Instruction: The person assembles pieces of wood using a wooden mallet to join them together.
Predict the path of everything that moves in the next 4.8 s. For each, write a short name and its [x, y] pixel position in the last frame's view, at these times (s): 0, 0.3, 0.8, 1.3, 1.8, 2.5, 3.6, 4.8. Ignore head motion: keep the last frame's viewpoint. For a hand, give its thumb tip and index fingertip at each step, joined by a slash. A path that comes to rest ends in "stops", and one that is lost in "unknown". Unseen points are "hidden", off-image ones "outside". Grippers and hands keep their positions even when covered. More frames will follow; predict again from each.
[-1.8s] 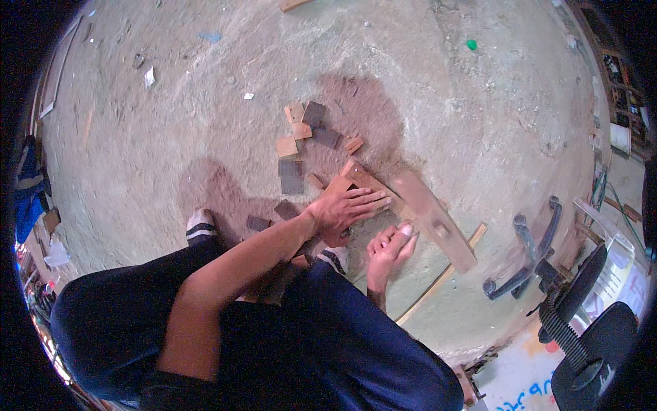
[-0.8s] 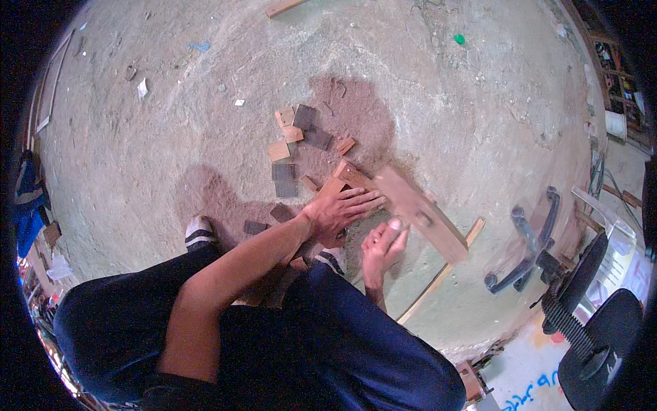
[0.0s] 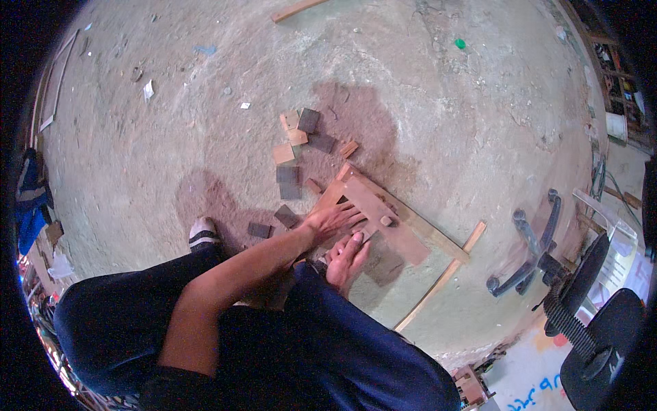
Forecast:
wooden mallet: [385, 219] [385, 212] [384, 212] [410, 238] [391, 229] [405, 243] [357, 217] [396, 241]
left hand: [347, 232]/[368, 215] [348, 228]/[369, 214] [354, 232]/[371, 214] [355, 231]/[378, 215] [342, 232]/[366, 220] [337, 229]/[360, 219] [338, 227]/[355, 210] [334, 232]/[353, 218]
right hand: [360, 231]/[351, 232] [361, 231]/[352, 234] [361, 228]/[355, 228] [369, 232]/[364, 231] [361, 237]/[346, 225] [362, 233]/[356, 229] [351, 230]/[354, 224] [354, 233]/[350, 224]

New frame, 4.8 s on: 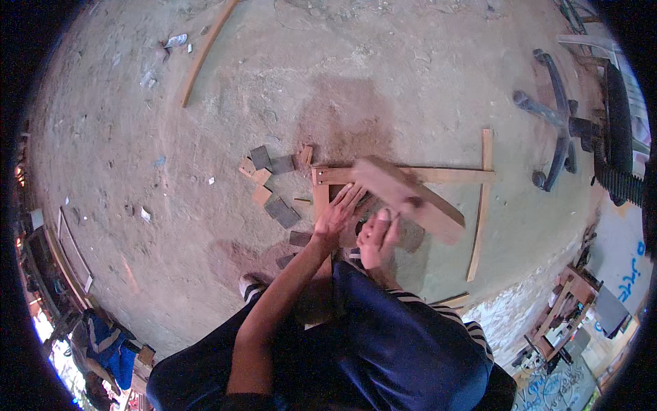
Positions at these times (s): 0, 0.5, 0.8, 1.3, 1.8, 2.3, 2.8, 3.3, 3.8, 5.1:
wooden mallet: [409, 200] [354, 201] [389, 202] [343, 203] [374, 199] [362, 202] [427, 186] [367, 191] [404, 196] [380, 190]
left hand: [354, 225]/[363, 202] [348, 225]/[354, 207] [351, 224]/[360, 206] [352, 235]/[358, 212] [362, 224]/[365, 203] [361, 228]/[364, 207] [371, 219]/[383, 190] [357, 222]/[366, 200] [361, 218]/[371, 198] [365, 222]/[370, 201]
right hand: [365, 218]/[360, 211] [351, 220]/[358, 206] [357, 218]/[358, 209] [342, 224]/[348, 211] [367, 221]/[368, 211] [355, 230]/[354, 216] [399, 204]/[392, 209] [369, 211]/[369, 208] [372, 211]/[374, 208] [369, 216]/[366, 208]

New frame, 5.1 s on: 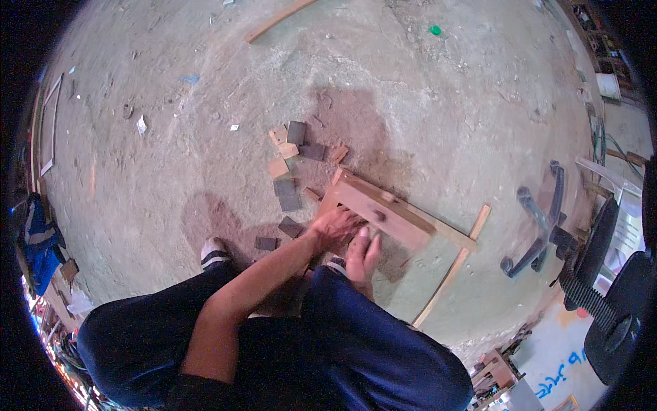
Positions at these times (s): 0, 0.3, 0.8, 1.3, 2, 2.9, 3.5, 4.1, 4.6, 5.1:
wooden mallet: [384, 213] [398, 225] [373, 207] [410, 235] [405, 232] [394, 223] [389, 212] [394, 201] [371, 200] [351, 205]
left hand: [351, 234]/[362, 218] [350, 231]/[362, 218] [343, 234]/[359, 217] [347, 227]/[369, 214] [349, 225]/[370, 211] [347, 238]/[363, 216] [359, 243]/[380, 212] [355, 249]/[373, 216] unknown
right hand: [366, 231]/[363, 223] [372, 241]/[357, 236] [362, 228]/[361, 224] [366, 230]/[363, 225] [342, 225]/[342, 224] [373, 234]/[377, 230] [372, 232]/[378, 217] [372, 228]/[382, 224] [360, 219]/[364, 205] [352, 223]/[356, 213]

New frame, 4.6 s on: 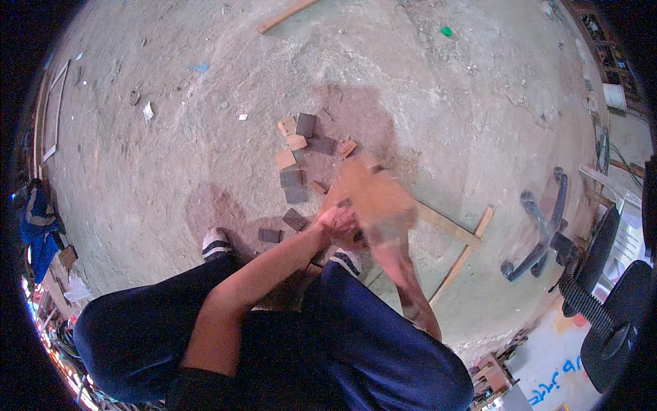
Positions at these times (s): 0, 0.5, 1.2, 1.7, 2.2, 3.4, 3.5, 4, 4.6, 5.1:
wooden mallet: [377, 199] [356, 204] [481, 206] [473, 209] [449, 196] [397, 202] [409, 209] [447, 189] [397, 187] [406, 176]
right hand: [365, 218]/[369, 203] [356, 221]/[361, 212] [438, 224]/[435, 216] [425, 228]/[419, 227] [407, 225]/[405, 224] [385, 226]/[388, 216] [388, 221]/[391, 209] [425, 208]/[417, 223] [395, 212]/[392, 201] [398, 196]/[395, 191]

